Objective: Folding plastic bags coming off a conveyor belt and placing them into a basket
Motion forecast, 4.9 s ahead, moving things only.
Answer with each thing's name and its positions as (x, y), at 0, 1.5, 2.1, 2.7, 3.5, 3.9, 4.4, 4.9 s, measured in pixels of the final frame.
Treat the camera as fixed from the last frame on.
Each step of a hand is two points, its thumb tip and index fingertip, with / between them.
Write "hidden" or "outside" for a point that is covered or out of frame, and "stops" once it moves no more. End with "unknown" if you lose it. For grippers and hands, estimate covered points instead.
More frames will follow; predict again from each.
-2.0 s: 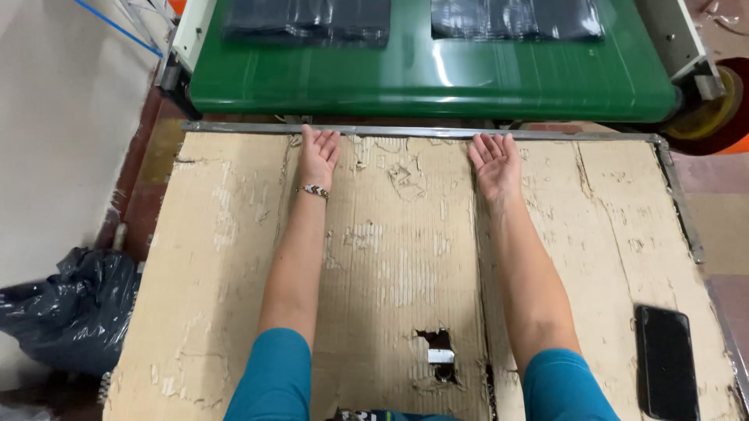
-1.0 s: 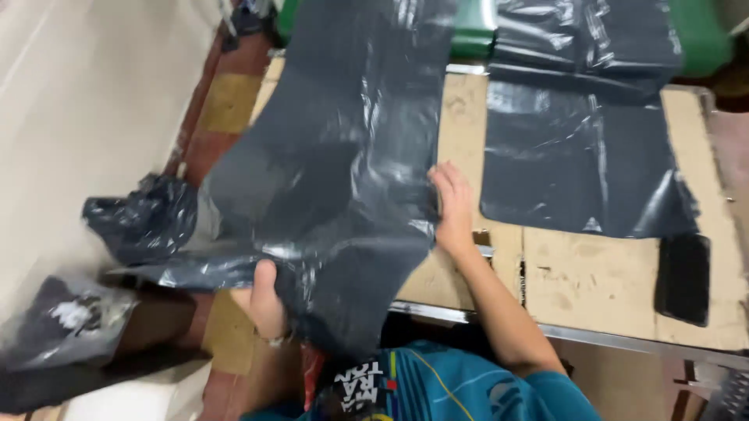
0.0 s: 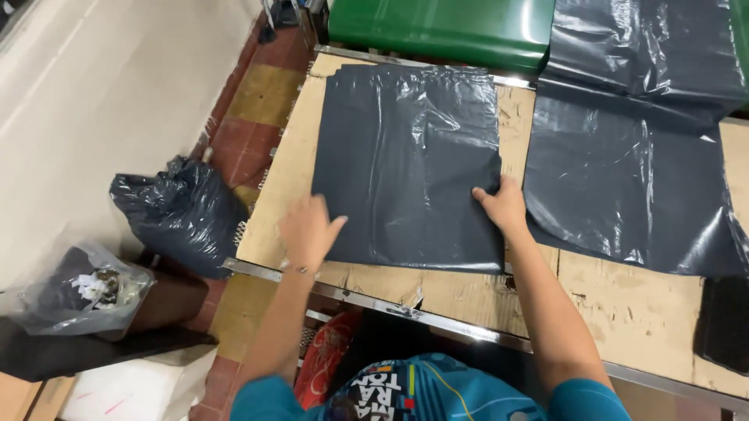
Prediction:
dark gray plastic bag bunch: (410, 170) (414, 197) (415, 208) (414, 212) (454, 237) (450, 239) (380, 195) (380, 195)
dark gray plastic bag bunch: (634, 140) (634, 140) (634, 140) (634, 140) (634, 140) (634, 140) (634, 140) (663, 172)
left hand: (345, 221)/(320, 203) (335, 122)/(352, 135) (320, 250)/(333, 224) (329, 258)/(322, 246) (398, 186)/(390, 204) (413, 211)/(399, 205) (556, 250)/(555, 214) (597, 249)/(590, 223)
right hand: (475, 192)/(493, 183) (507, 182)/(513, 173) (496, 262)/(491, 233) (506, 279)/(494, 274) (488, 278)/(478, 279) (528, 280)/(517, 271) (697, 228)/outside outside

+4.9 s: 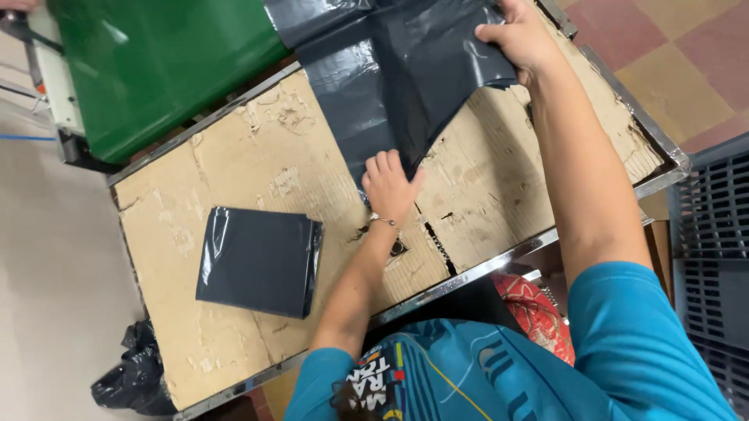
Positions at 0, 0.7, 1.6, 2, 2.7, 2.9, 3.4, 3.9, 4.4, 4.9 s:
dark gray plastic bag bunch: (404, 76) (411, 313) (401, 151) (394, 151) (416, 198) (416, 199) (413, 198) (454, 209) (487, 195) (491, 207)
left hand: (421, 170)/(396, 157) outside (302, 145)/(295, 147) (307, 147)/(289, 133) (292, 173)/(288, 188) (322, 182)/(298, 176) (358, 230)/(341, 232) (452, 259)/(450, 257) (426, 174)/(414, 180) (444, 184)/(432, 183)
right hand: (476, 36)/outside (649, 352)/(663, 344) (444, 45)/(453, 32) (425, 57)/(449, 35) (507, 178)/(501, 184) (507, 198)/(501, 198) (533, 233)/(508, 190) (443, 286)/(437, 271) (524, 241)/(514, 239) (506, 262)/(512, 240)

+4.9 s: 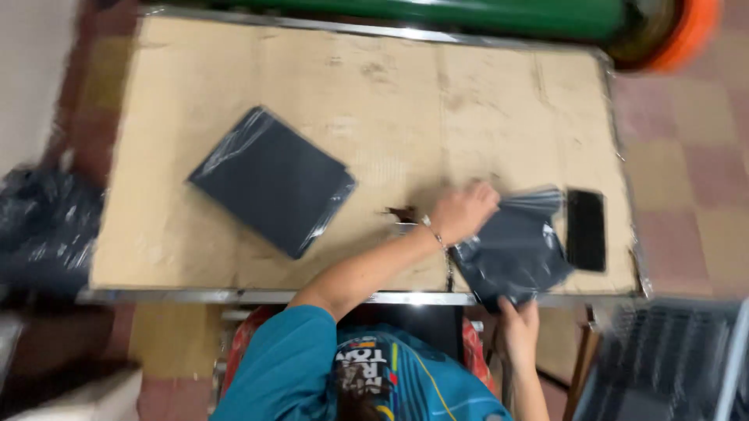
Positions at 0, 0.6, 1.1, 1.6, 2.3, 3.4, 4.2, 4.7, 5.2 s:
dark gray plastic bag bunch: (273, 181) (273, 181) hidden hidden (321, 249) outside hidden hidden hidden
dark gray plastic bag bunch: (513, 248) (286, 163) (274, 175) (276, 169) (336, 243) outside outside outside outside
left hand: (498, 209)/(488, 202) (209, 137)/(197, 141) (248, 143)/(212, 117) (262, 142)/(225, 120) (349, 249)/(357, 240) (389, 284)/(394, 275) outside outside (491, 354)/(499, 344)
right hand: (502, 298)/(514, 283) (331, 189)/(339, 173) (293, 218)/(301, 177) (255, 252)/(253, 208) (375, 260)/(374, 221) outside outside outside outside

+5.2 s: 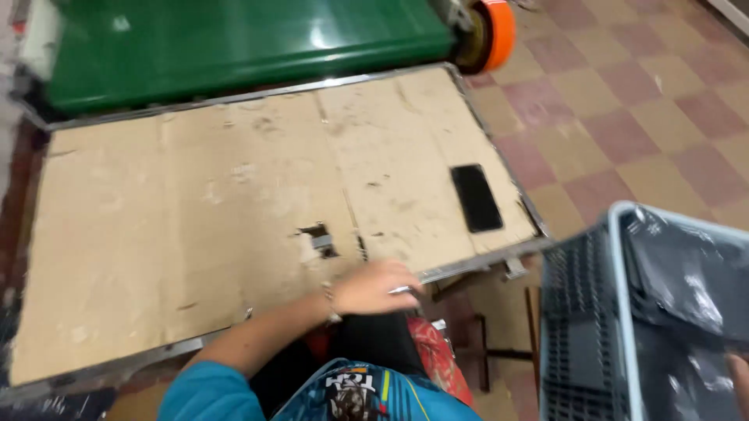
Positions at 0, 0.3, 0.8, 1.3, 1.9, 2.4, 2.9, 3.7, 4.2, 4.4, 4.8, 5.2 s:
dark gray plastic bag bunch: hidden hidden outside (157, 29) (126, 143) (149, 241) (180, 194) (180, 194) (206, 203) (204, 200) (202, 202) (188, 231)
dark gray plastic bag bunch: hidden hidden outside outside (322, 98) stops
left hand: (415, 301)/(422, 292) (284, 196)/(286, 190) (216, 122)/(216, 126) (147, 99)/(179, 106) (103, 251)/(124, 252) (55, 224)/(34, 270) (135, 296)/(112, 322) (135, 320)/(115, 316) (230, 215)/(208, 190) (229, 213)/(209, 190) (229, 206)/(211, 192) (72, 212)/(106, 239)
right hand: (692, 333)/(712, 328) (477, 216)/(478, 206) (351, 101)/(348, 104) (354, 58)/(354, 82) (277, 212)/(284, 170) (336, 260)/(332, 228) (294, 203)/(310, 195) (310, 238)/(314, 208) (261, 138)/(285, 125) (259, 130)/(280, 122) (253, 125)/(261, 109) (267, 220)/(272, 214)

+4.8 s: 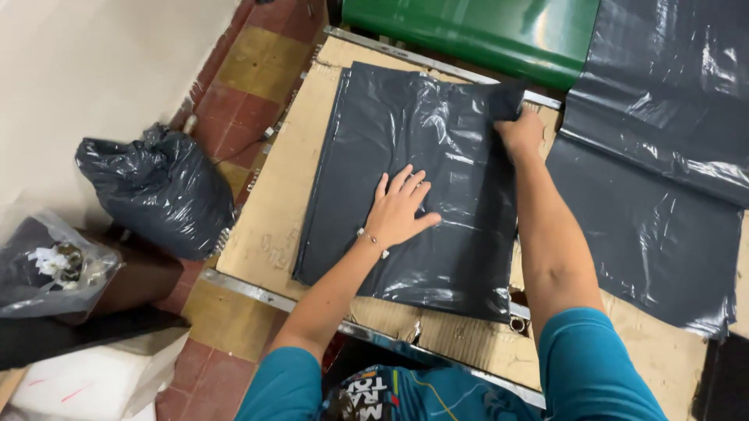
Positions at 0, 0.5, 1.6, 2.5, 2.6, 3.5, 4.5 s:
dark gray plastic bag bunch: (412, 189) (407, 236) (437, 241) (444, 256) (439, 265) (378, 244) (378, 244)
dark gray plastic bag bunch: (658, 170) (658, 170) (658, 170) (658, 170) (658, 170) (658, 170) (717, 249)
left hand: (440, 215)/(427, 185) (304, 135)/(307, 165) (394, 164)/(380, 160) (377, 316)/(364, 310) (397, 320)/(385, 308) (461, 238)/(459, 206) (533, 255)/(550, 247)
right hand: (495, 125)/(513, 111) (490, 276)/(495, 269) (491, 191)/(496, 182) (383, 329)/(390, 292) (394, 345)/(392, 318) (691, 296)/(733, 303) outside

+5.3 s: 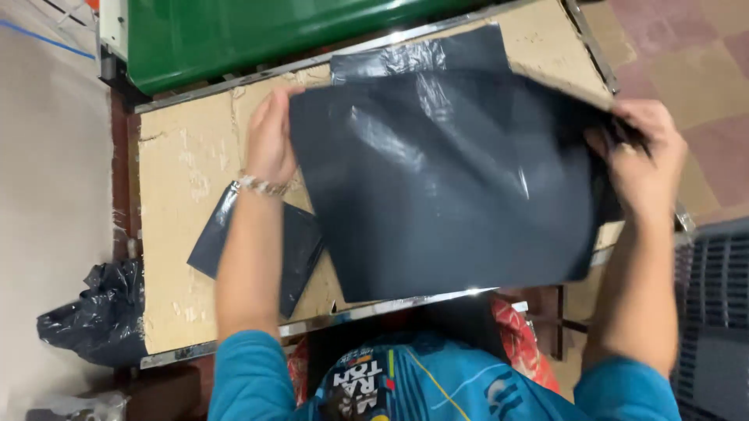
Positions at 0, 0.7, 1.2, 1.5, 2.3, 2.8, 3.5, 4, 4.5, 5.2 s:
dark gray plastic bag bunch: (451, 175) (427, 149) (430, 149) (444, 196) (447, 188) (445, 190) (501, 205) (495, 222) (254, 240) (263, 243)
left hand: (292, 107)/(311, 98) (342, 132)/(332, 133) (427, 184)/(425, 163) (328, 132)/(370, 134) (419, 182)/(404, 151) (406, 255)/(397, 253) (448, 173)/(437, 180) (454, 207)/(439, 198) (189, 234)/(176, 241) (247, 230)/(210, 214)
right hand: (605, 128)/(611, 123) (492, 62)/(510, 57) (488, 57)/(495, 46) (527, 137)/(530, 130) (418, 172)/(424, 145) (427, 262)/(423, 221) (541, 252)/(523, 248) (510, 253)/(509, 238) (308, 256)/(311, 246) (254, 334)/(235, 305)

